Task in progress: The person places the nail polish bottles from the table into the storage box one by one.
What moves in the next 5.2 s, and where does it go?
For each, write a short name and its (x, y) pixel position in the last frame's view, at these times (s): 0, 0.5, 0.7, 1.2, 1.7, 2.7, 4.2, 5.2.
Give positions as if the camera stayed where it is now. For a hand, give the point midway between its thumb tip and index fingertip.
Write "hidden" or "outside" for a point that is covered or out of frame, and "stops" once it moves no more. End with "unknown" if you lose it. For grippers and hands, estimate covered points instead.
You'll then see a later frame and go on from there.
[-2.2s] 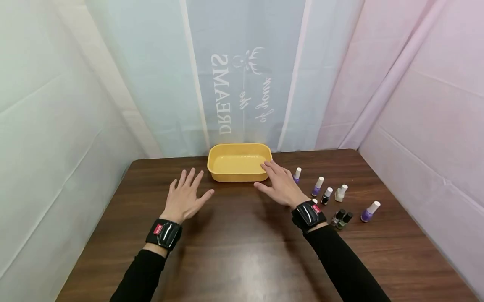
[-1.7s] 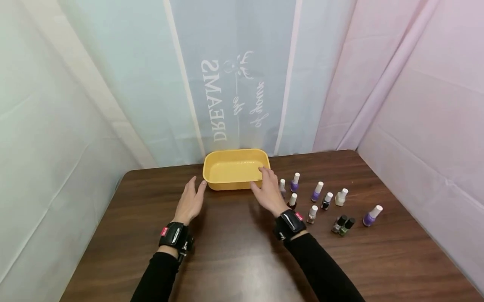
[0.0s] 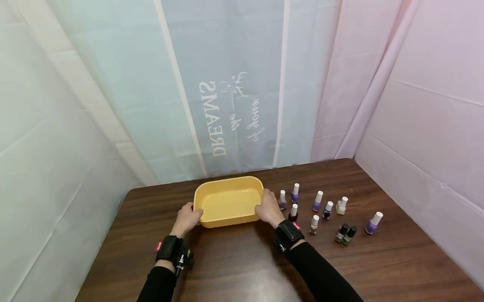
yellow plastic storage box: (228, 201) (231, 220) (234, 230) (246, 257) (256, 268) (261, 262) stops
left hand: (201, 211) (198, 227) (198, 236) (205, 264) (214, 273) (219, 266) (220, 247) (219, 245)
right hand: (265, 201) (272, 217) (277, 224) (292, 250) (303, 260) (306, 248) (298, 211) (298, 213)

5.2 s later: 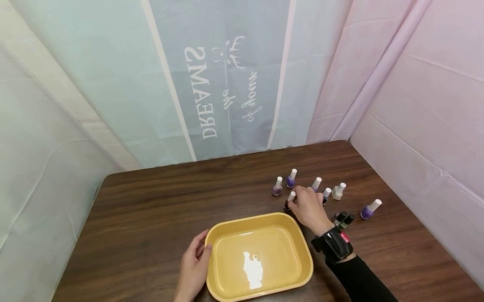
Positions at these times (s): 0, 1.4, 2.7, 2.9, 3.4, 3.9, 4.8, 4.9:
dark brown nail polish bottle with white cap: (290, 201) (289, 198) (243, 218) (235, 225) (225, 235) (219, 241) stops
right hand: (296, 203) (295, 200) (247, 222) (238, 230) (227, 240) (223, 243) stops

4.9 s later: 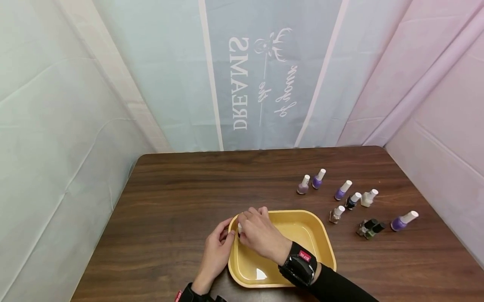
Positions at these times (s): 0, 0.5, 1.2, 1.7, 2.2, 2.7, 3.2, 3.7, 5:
right hand: (246, 234) (247, 233) (277, 204) (310, 185) (314, 188) (310, 187) (309, 188) (311, 189) (307, 187)

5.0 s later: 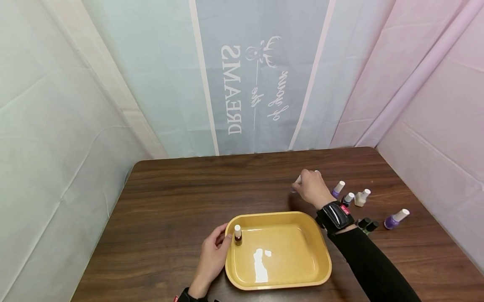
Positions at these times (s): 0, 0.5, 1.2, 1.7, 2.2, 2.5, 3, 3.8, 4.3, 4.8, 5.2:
mauve nail polish bottle with white cap: (296, 184) (291, 183) (290, 185) (288, 189) (281, 191) (279, 193) (274, 199) (270, 204) (265, 211) (260, 218) (258, 224)
right hand: (301, 189) (296, 189) (298, 188) (294, 191) (288, 194) (285, 196) (279, 203) (273, 209) (268, 216) (263, 224) (259, 228)

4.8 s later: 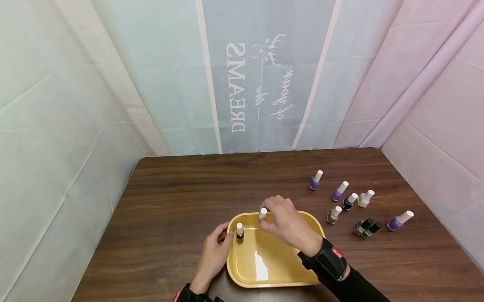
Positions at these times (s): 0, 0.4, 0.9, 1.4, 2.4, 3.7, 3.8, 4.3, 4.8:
mauve nail polish bottle with white cap: (262, 216) (260, 222) (258, 227) (257, 230) stops
right hand: (265, 222) (261, 226) (260, 232) (261, 235) (261, 234) (261, 233) (261, 233) (266, 228) (288, 204)

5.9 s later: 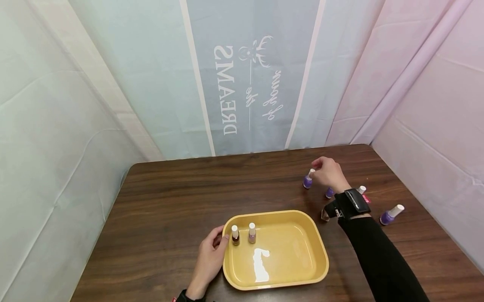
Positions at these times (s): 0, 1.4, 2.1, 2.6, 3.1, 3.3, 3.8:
right hand: (317, 171) (314, 177) (317, 176) (316, 180) (315, 179) stops

